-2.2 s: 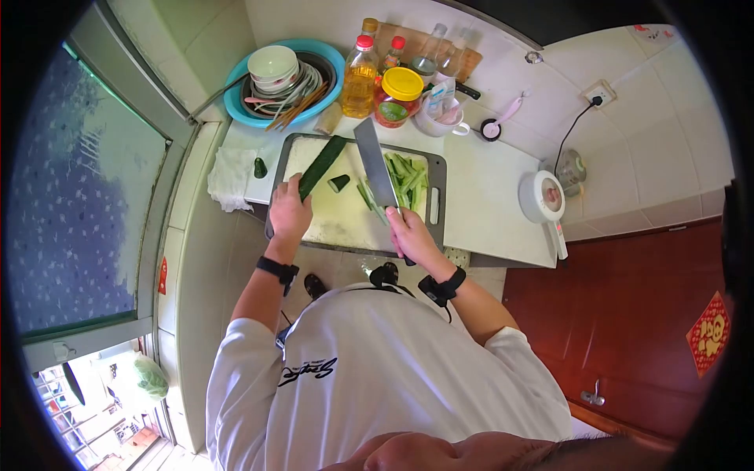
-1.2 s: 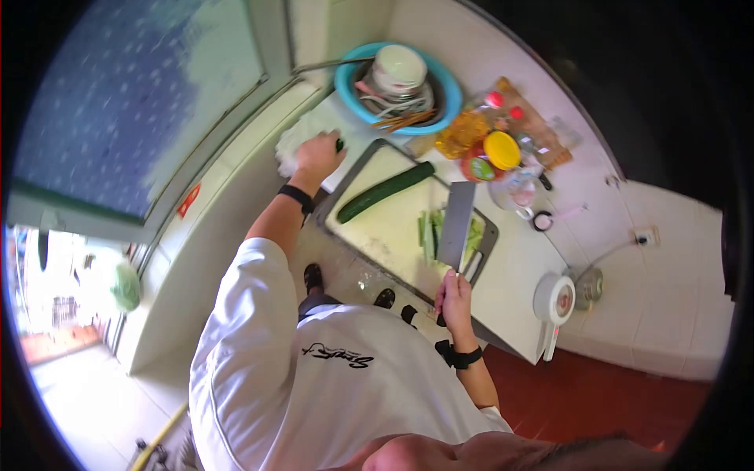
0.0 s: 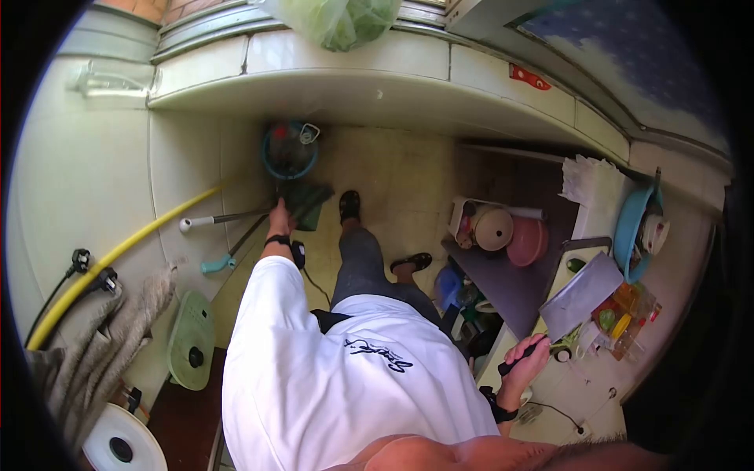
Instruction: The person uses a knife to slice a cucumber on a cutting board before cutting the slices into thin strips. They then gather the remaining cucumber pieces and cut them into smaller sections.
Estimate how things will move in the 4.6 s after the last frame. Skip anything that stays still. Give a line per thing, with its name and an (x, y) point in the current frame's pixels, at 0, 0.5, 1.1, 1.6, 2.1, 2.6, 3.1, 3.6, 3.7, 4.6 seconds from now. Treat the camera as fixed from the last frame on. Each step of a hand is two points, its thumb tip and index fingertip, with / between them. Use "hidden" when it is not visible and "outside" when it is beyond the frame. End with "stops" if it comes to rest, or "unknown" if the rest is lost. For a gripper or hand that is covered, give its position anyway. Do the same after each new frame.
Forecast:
cleaver knife: (575, 301) (578, 367) (563, 373) (586, 326) (591, 318) (588, 295) (599, 329) (582, 315) (584, 315) (583, 323)
long cucumber: (576, 265) (576, 265) (584, 268) (575, 273) (576, 278) (578, 278) (572, 290) (574, 284) (573, 283) (570, 294)
left hand: (281, 198)/(286, 204) (463, 206)/(460, 199) (582, 282)/(597, 277) (579, 279)/(591, 278) (580, 278)/(591, 278) (580, 277)/(592, 279) (575, 292)/(586, 296) (578, 286)/(588, 290) (577, 285)/(587, 289) (573, 297)/(583, 299)
right hand: (551, 339)/(533, 342) (552, 382)/(538, 380) (542, 387)/(533, 384) (565, 347)/(550, 349) (574, 338)/(556, 344) (572, 312)/(556, 315) (581, 347)/(566, 348) (563, 335)/(545, 338) (567, 334)/(547, 339) (561, 344)/(543, 347)

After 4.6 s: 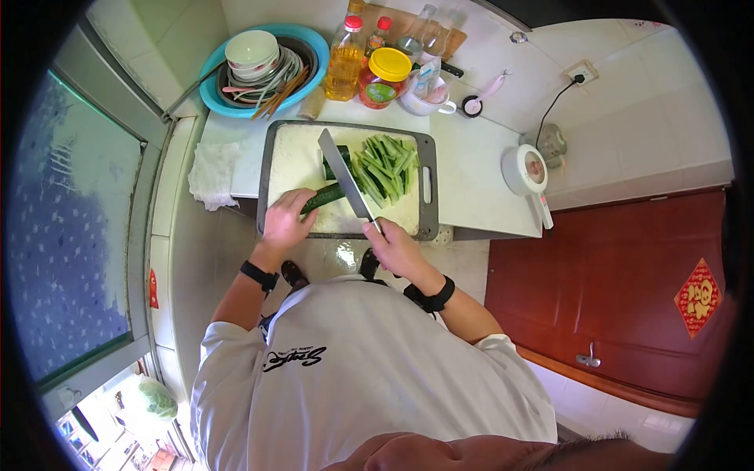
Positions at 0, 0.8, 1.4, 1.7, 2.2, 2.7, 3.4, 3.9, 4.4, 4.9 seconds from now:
cleaver knife: (348, 183) (340, 195) (346, 167) (393, 166) (432, 177) (431, 177) (431, 185) (419, 175) (371, 182) (368, 188)
long cucumber: (320, 198) (319, 198) (289, 159) (290, 156) (293, 151) stops
short cucumber section: (342, 153) (342, 153) (342, 153) (342, 153) (336, 141) (287, 171) stops
short cucumber section: (330, 171) (330, 171) (330, 171) (330, 171) (330, 171) (346, 171) (289, 130) stops
short cucumber section: hidden hidden (341, 188) (341, 188) (341, 188) (341, 188) (341, 188) (331, 173) (341, 180) (342, 180)
left hand: (313, 208)/(313, 194) (311, 207)/(309, 197) (288, 170)/(284, 159) (318, 153)/(316, 139) (341, 147)/(339, 133) (340, 178)/(347, 162) (283, 139)/(287, 121) (341, 176)/(325, 171) (344, 179)/(331, 192) (343, 181)/(334, 189)
right hand: (365, 226)/(375, 242) (357, 230)/(367, 251) (360, 210)/(367, 228) (399, 208)/(397, 225) (433, 216)/(429, 236) (431, 215)/(427, 233) (431, 225)/(425, 240) (423, 218)/(422, 235) (389, 218)/(396, 238) (387, 220)/(397, 241)

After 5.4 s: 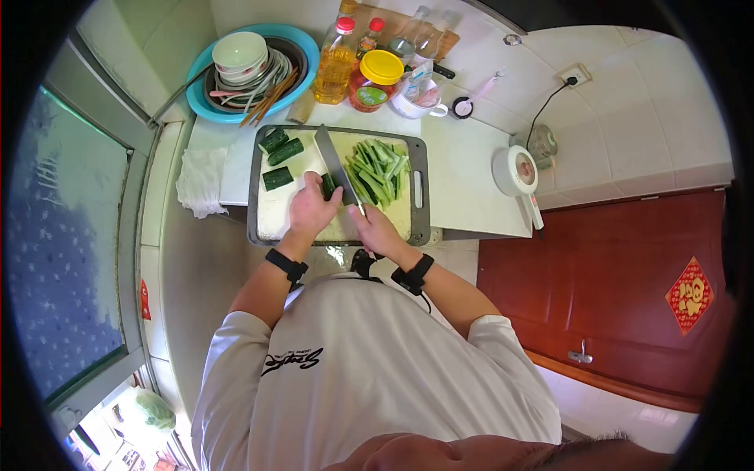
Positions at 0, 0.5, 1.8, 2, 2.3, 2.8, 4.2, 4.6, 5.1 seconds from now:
cleaver knife: (339, 172) (359, 166) (383, 187) (367, 191) (358, 194) (346, 184) (341, 181) (342, 189) (346, 179)
short cucumber section: (329, 186) (349, 186) (329, 181) (331, 191) (333, 188) (331, 188) (326, 183) stops
left hand: (337, 190)/(319, 182) (322, 184)/(316, 174) (335, 188)/(316, 173) (335, 193)/(319, 181) (334, 190)/(320, 179) (334, 190)/(319, 180) (330, 190)/(318, 181) (330, 190)/(318, 181) (335, 188)/(329, 195)
right hand: (351, 208)/(356, 224) (380, 207)/(391, 207) (397, 232)/(400, 243) (382, 231)/(387, 242) (376, 231)/(382, 243) (361, 220)/(369, 231) (358, 214)/(366, 231) (363, 223)/(371, 240) (366, 215)/(374, 226)

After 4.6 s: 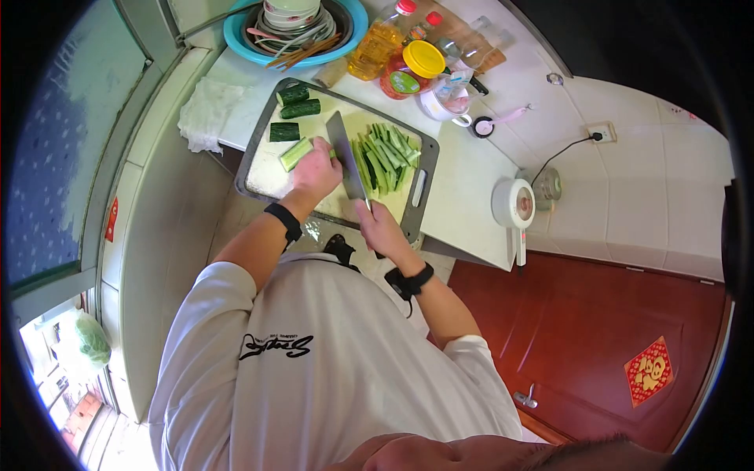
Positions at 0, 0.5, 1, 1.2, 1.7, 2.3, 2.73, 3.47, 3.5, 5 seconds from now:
halved cucumber piece: (296, 154) (296, 154) (296, 154) (296, 154) (296, 154) (296, 154) (296, 154) (296, 154) (296, 154) (328, 154)
left hand: (334, 161)/(324, 149) (339, 160)/(331, 165) (336, 159)/(329, 162) (336, 158)/(328, 160) (336, 157)/(328, 161) (335, 158)/(328, 161) (334, 166)/(327, 170) (333, 166)/(331, 169) (333, 166)/(331, 169) (340, 160)/(322, 164)

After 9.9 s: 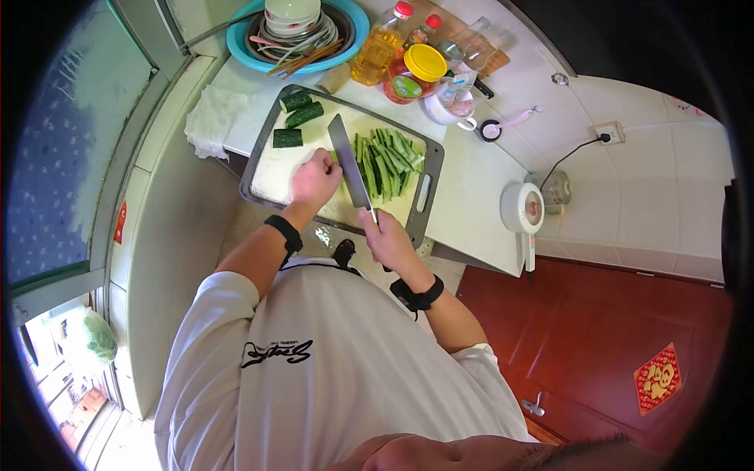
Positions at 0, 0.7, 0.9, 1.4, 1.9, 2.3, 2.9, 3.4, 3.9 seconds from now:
cleaver knife: (350, 167) (345, 158) (343, 168) (341, 157) (338, 159) (336, 167) (336, 163) (336, 166) (346, 183)
right hand: (362, 212)/(367, 232) (353, 201)/(358, 219) (356, 212)/(365, 227) (349, 201)/(357, 214) (347, 202)/(357, 214) (346, 210)/(359, 220) (346, 206)/(358, 216) (346, 209)/(358, 220) (361, 228)/(369, 242)

